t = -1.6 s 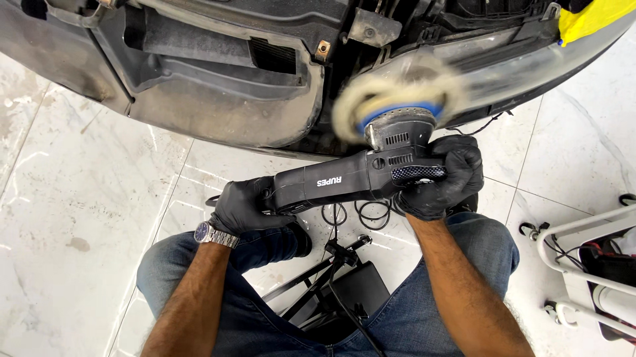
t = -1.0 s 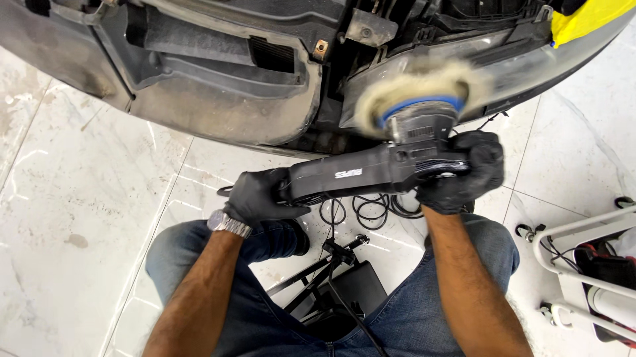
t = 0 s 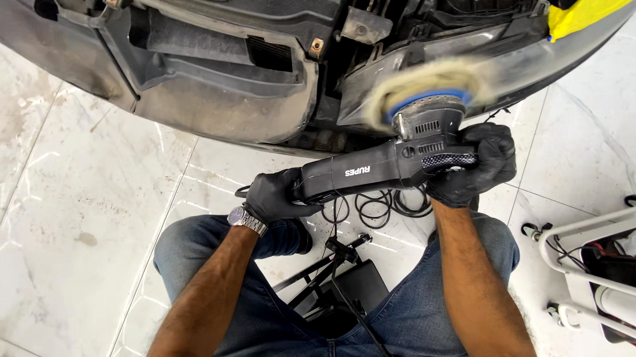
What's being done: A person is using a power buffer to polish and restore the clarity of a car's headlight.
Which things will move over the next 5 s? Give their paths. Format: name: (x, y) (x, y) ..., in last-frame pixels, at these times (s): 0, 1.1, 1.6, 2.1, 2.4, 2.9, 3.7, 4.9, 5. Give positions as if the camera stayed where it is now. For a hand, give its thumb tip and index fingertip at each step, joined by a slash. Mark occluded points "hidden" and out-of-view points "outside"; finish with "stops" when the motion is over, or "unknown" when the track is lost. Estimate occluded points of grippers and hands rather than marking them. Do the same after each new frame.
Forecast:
black RUPES power buffer with wool pad: (397, 162) (379, 165) (365, 167) (415, 160) (450, 153) (439, 148) (460, 137) (407, 143) (401, 140)
left hand: (313, 206)/(299, 179) (309, 206)/(291, 183) (298, 211)/(282, 185) (328, 202)/(314, 171) (353, 198)/(339, 169) (349, 202)/(332, 172) (358, 194)/(341, 163) (322, 202)/(304, 172) (319, 201)/(302, 175)
right hand: (492, 143)/(484, 148) (460, 147)/(448, 152) (451, 144)/(440, 154) (499, 140)/(488, 145) (564, 143)/(541, 134) (548, 119)/(528, 134) (577, 105)/(557, 123) (517, 110)/(495, 112) (511, 107)/(492, 111)

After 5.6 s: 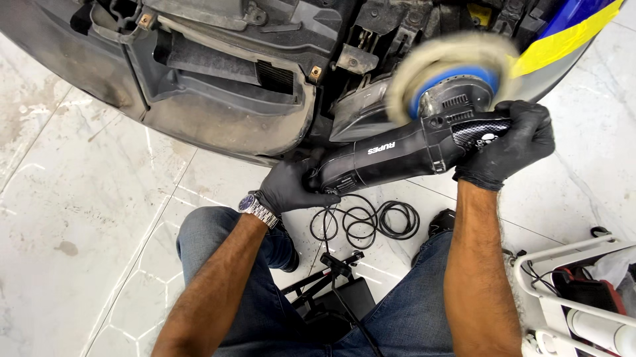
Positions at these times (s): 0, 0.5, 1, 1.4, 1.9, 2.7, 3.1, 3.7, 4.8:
black RUPES power buffer with wool pad: (422, 141) (382, 156) (412, 164) (436, 164) (394, 173) (406, 184) (433, 178) (450, 176) (476, 165)
left hand: (335, 201)/(324, 157) (308, 216)/(294, 189) (332, 220)/(314, 192) (352, 222)/(333, 194) (324, 226)/(306, 208) (344, 254)/(318, 239) (365, 247)/(340, 220) (383, 247)/(359, 232) (413, 246)/(387, 237)
right hand: (522, 110)/(503, 117) (466, 121)/(452, 127) (496, 132)/(484, 143) (518, 139)/(501, 145) (482, 142)/(468, 146) (490, 146)/(479, 151) (521, 140)/(509, 142) (535, 135)/(522, 138) (556, 117)/(544, 123)

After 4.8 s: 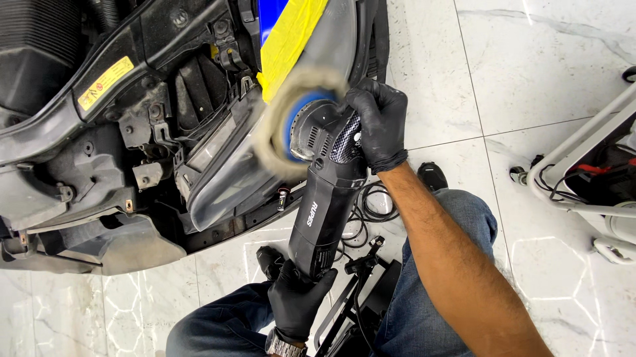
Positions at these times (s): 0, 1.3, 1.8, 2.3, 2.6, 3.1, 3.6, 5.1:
black RUPES power buffer with wool pad: (328, 176) (356, 151) (358, 143) (355, 147) (364, 138) (371, 111) (380, 102) (390, 73)
left hand: (333, 273)/(307, 276) (375, 250)/(346, 260) (374, 244)/(344, 242) (374, 249)/(346, 248) (386, 242)/(361, 250) (400, 222)/(374, 229) (411, 215)/(383, 224) (435, 183)/(399, 202)
right hand: (351, 94)/(343, 109) (372, 57)/(366, 73) (371, 50)/(364, 63) (366, 52)/(357, 67) (374, 38)/(368, 53) (377, 0)/(367, 20) outside/(375, 12) outside

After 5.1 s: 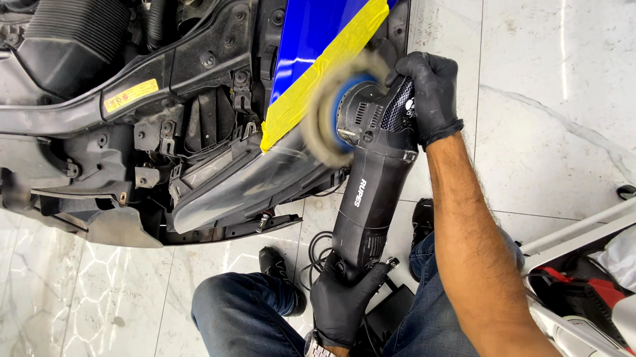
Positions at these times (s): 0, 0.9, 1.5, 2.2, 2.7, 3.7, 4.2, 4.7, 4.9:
black RUPES power buffer with wool pad: (378, 156) (366, 179) (371, 182) (367, 183) (370, 182) (348, 202) (340, 210) (336, 211) (336, 213)
left hand: (390, 264)/(358, 266) (372, 280)/(348, 273) (372, 281)/(352, 277) (364, 281)/(343, 288) (368, 283)/(344, 289) (346, 297)/(332, 287) (339, 303)/(324, 295) stops
right hand: (400, 67)/(390, 78) (389, 97)/(383, 110) (390, 101)/(385, 115) (393, 103)/(386, 116) (397, 104)/(386, 116) (368, 127)/(360, 138) (355, 135)/(348, 148) (353, 141)/(344, 152) (352, 144)/(343, 155)

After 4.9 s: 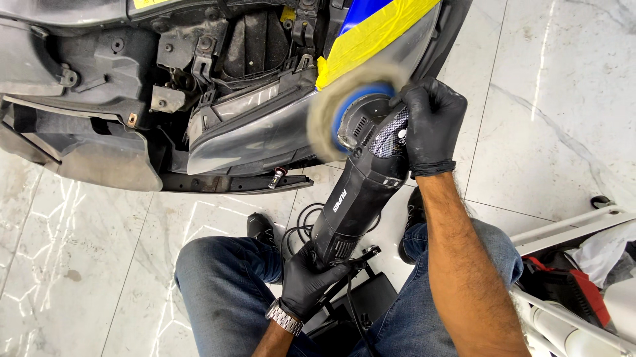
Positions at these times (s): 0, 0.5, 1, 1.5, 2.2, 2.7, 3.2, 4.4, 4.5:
black RUPES power buffer with wool pad: (368, 169) (368, 168) (365, 170) (352, 180) (346, 183) (342, 185) (353, 183) (383, 162) (385, 160)
left hand: (347, 266)/(333, 253) (349, 265)/(332, 256) (345, 266)/(329, 256) (338, 271)/(326, 262) (335, 271)/(322, 265) (331, 275)/(320, 266) (342, 272)/(329, 263) (352, 252)/(332, 246) (353, 251)/(330, 241)
right hand: (409, 93)/(396, 103) (410, 91)/(398, 104) (406, 94)/(393, 105) (391, 109)/(378, 119) (381, 113)/(370, 124) (373, 116)/(364, 128) (388, 115)/(377, 127) (427, 92)/(418, 105) (428, 89)/(423, 104)

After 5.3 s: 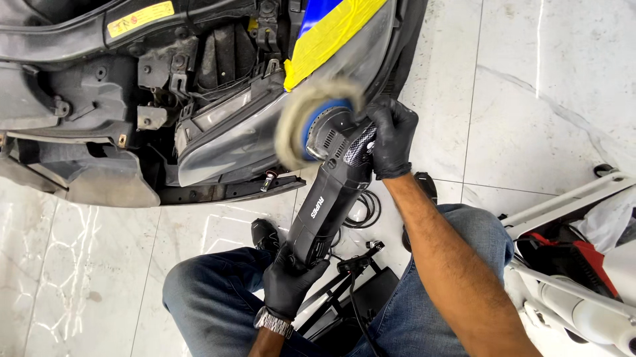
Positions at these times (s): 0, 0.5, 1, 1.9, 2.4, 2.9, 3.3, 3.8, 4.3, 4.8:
black RUPES power buffer with wool pad: (339, 176) (353, 160) (356, 149) (365, 129) (357, 144) (356, 143) (341, 165) (340, 161) (337, 165) (323, 176)
left hand: (326, 265)/(301, 240) (334, 255)/(298, 245) (332, 252)/(280, 221) (338, 242)/(295, 240) (331, 257)/(291, 247) (325, 252)/(284, 237) (304, 266)/(272, 251) (295, 255)/(257, 247) (290, 256)/(256, 248) (279, 271)/(243, 258)
right hand: (371, 109)/(365, 119) (397, 90)/(384, 101) (403, 83)/(392, 90) (414, 63)/(406, 68) (400, 80)/(391, 86) (408, 81)/(398, 85) (389, 108)/(377, 115) (397, 111)/(385, 116) (393, 116)/(379, 121) (376, 125)/(363, 130)

